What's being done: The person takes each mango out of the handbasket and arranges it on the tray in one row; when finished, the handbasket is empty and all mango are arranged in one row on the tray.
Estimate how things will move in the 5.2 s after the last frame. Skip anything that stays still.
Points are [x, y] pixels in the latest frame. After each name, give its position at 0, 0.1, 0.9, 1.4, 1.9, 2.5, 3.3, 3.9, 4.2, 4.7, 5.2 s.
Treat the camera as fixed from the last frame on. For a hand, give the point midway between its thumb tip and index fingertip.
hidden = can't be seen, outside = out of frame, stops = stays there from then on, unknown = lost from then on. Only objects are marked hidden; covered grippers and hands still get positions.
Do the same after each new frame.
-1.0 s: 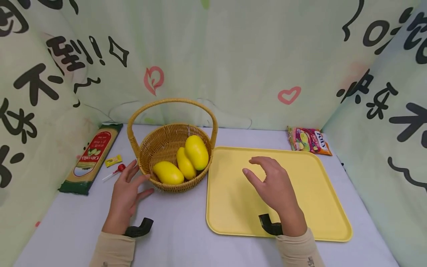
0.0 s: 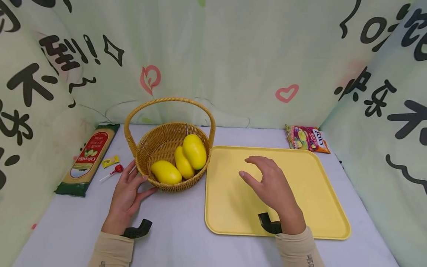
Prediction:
yellow mango: [195, 151] [195, 151] [195, 151] [194, 150] [192, 149] [193, 147] [223, 161] [236, 158] [232, 158] stops
right hand: [249, 167] [248, 167] [218, 156] [197, 152] [195, 154] [194, 153] [224, 164] [239, 159] [236, 158] stops

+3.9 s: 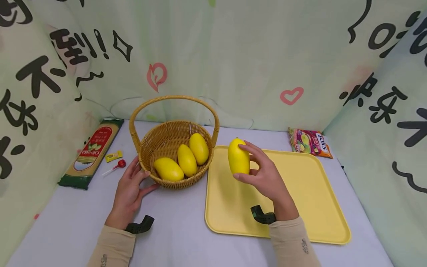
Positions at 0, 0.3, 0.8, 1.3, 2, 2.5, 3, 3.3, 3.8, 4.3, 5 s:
yellow mango: [239, 158] [234, 157] [235, 158] [234, 158] [232, 164] [232, 166] [231, 166] stops
right hand: [242, 159] [238, 158] [238, 156] [236, 158] [234, 162] [232, 164] stops

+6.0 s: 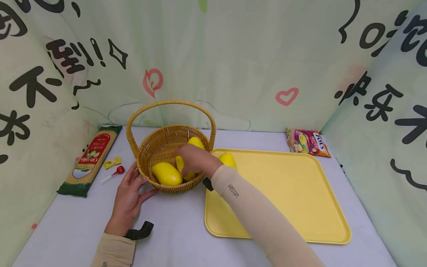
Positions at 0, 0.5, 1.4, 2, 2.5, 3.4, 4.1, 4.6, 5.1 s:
yellow mango: [185, 165] [185, 165] [185, 165] [184, 162] [191, 160] [230, 176] [251, 166] [250, 166] [247, 171]
right hand: [184, 165] [187, 171] [186, 170] [189, 167] [196, 166] [236, 184] [256, 170] [253, 166] [250, 170]

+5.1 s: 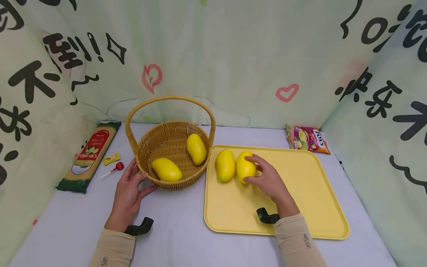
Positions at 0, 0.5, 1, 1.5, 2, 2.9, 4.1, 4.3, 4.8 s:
right hand: [249, 167] [249, 168] [249, 166] [249, 167] [251, 168] [221, 163] [163, 170] [166, 172] [171, 172]

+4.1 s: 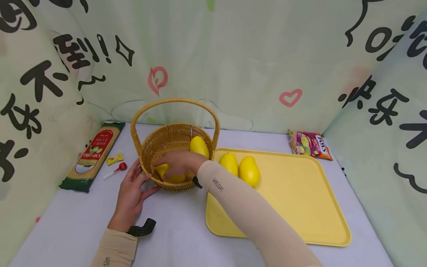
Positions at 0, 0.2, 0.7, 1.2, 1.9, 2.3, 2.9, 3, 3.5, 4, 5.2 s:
yellow mango: [170, 173] [171, 173] [174, 172] [178, 172] [181, 160] [193, 160] [222, 173] [228, 173] [252, 175] [269, 174] [273, 172]
right hand: [166, 171] [169, 173] [174, 174] [175, 173] [179, 161] [195, 161] [223, 174] [229, 173] [254, 173] [272, 170] [276, 166]

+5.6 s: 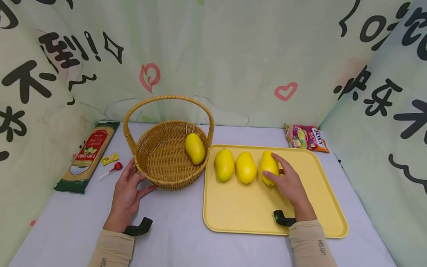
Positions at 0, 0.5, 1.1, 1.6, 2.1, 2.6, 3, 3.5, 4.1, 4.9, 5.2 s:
yellow mango: [195, 148] [195, 148] [195, 148] [195, 148] [195, 148] [195, 148] [195, 148] [195, 148] [190, 148] [188, 151] [186, 151]
right hand: [272, 161] [270, 163] [269, 164] [268, 164] [271, 163] [264, 161] [227, 159] [194, 152] [190, 148] [191, 152] [188, 151]

